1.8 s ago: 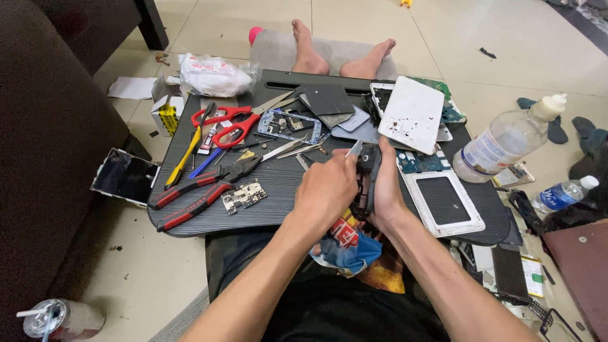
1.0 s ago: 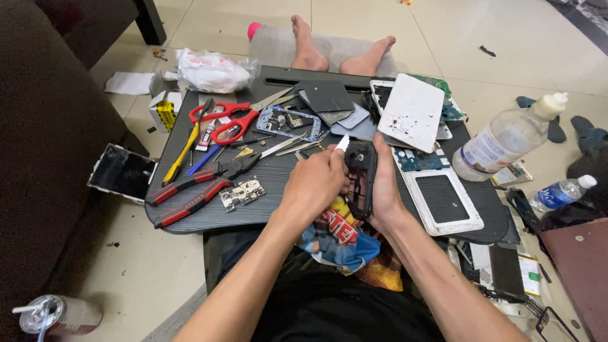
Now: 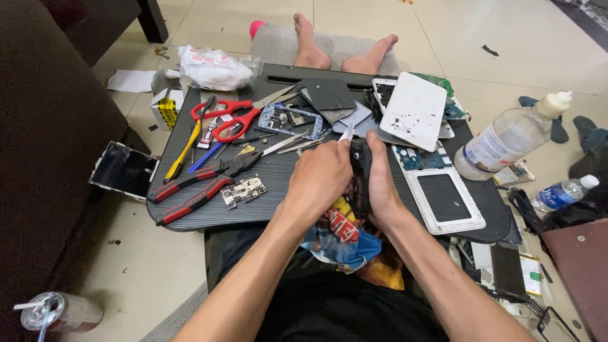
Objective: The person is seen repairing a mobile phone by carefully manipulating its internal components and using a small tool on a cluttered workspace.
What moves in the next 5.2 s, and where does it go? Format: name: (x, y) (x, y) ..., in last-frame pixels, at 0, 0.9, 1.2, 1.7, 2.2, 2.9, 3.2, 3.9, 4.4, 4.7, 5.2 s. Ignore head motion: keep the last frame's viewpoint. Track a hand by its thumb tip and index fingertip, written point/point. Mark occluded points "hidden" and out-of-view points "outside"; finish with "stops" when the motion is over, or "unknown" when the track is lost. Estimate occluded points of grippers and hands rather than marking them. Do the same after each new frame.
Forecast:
right hand: (375, 135)/(349, 140) (380, 129)/(350, 156) (383, 122)/(352, 150) (380, 126)/(352, 156) (376, 131)/(348, 163) (372, 127)/(338, 164) (373, 131)/(344, 167) (371, 130)/(344, 168) (372, 131)/(347, 170) (372, 129)/(349, 166) (373, 125)/(350, 160)

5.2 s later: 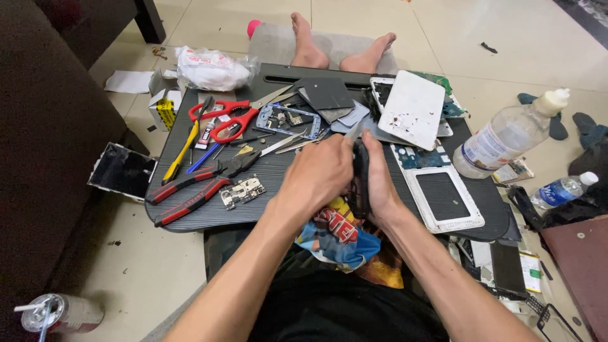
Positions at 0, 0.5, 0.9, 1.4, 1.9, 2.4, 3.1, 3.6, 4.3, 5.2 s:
black phone body: (360, 176) (362, 177) (363, 179) (362, 181) (360, 192) (360, 182) (359, 187) (362, 188) (373, 170) (358, 184)
yellow-handled knife: (351, 136) (349, 138) (356, 141) (348, 138) (357, 143) (347, 139) (348, 141) (350, 145) (316, 160) (305, 168)
left hand: (347, 142)/(348, 160) (352, 146)/(351, 164) (369, 145)/(349, 169) (363, 142)/(343, 166) (365, 145)/(352, 172) (363, 142)/(343, 170) (362, 143)/(340, 167) (365, 148)/(348, 162) (313, 164)/(312, 170) (311, 157)/(317, 158)
right hand: (370, 124)/(349, 159) (369, 121)/(345, 161) (378, 135)/(365, 126) (371, 142)/(360, 133) (367, 144)/(347, 141) (365, 142)/(354, 134) (367, 138)/(352, 134) (375, 128)/(342, 146) (366, 177)/(365, 160) (357, 188)/(346, 167)

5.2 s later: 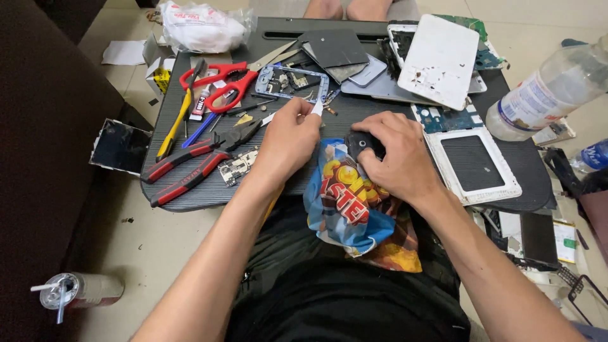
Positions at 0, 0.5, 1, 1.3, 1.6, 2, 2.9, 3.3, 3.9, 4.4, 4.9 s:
black phone body: (367, 148) (367, 146) (367, 139) stops
yellow-handled knife: (306, 133) (294, 175) (292, 172) (292, 166) (290, 162) (297, 159) (312, 152) stops
left hand: (311, 120)/(318, 121) (327, 124)/(330, 121) (327, 120)/(329, 120) (332, 129)/(326, 121) (334, 94)/(326, 102) (343, 95)/(344, 84) (293, 101)/(290, 95) (291, 108)/(290, 102) (305, 116)/(303, 107) (290, 103)/(287, 103) (299, 118)/(290, 110)
right hand: (366, 153)/(352, 130) (358, 142)/(355, 121) (353, 129)/(353, 119) (378, 120)/(371, 112) (349, 145)/(358, 120) (350, 139)/(357, 116) (351, 142)/(363, 114) (351, 139)/(363, 114) (351, 142)/(363, 115) stops

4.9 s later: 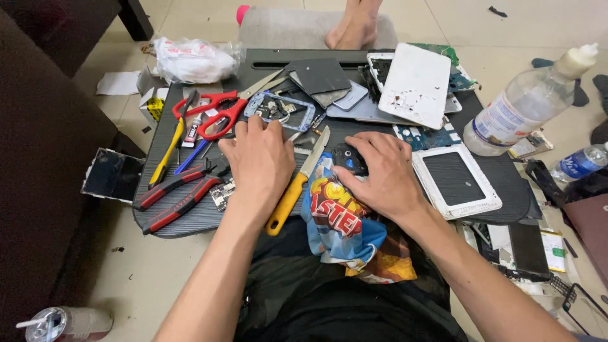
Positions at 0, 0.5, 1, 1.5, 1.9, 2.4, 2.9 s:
thin metal tweezers: hidden hidden (333, 136) (323, 126) stops
left hand: (288, 145)/(278, 138) (286, 122)/(285, 128) (334, 147)/(332, 142) (333, 132)/(329, 133) (336, 133)/(331, 134) stops
right hand: (337, 170)/(347, 142) (335, 168)/(338, 148) (336, 171)/(341, 161) (337, 171)/(349, 140) stops

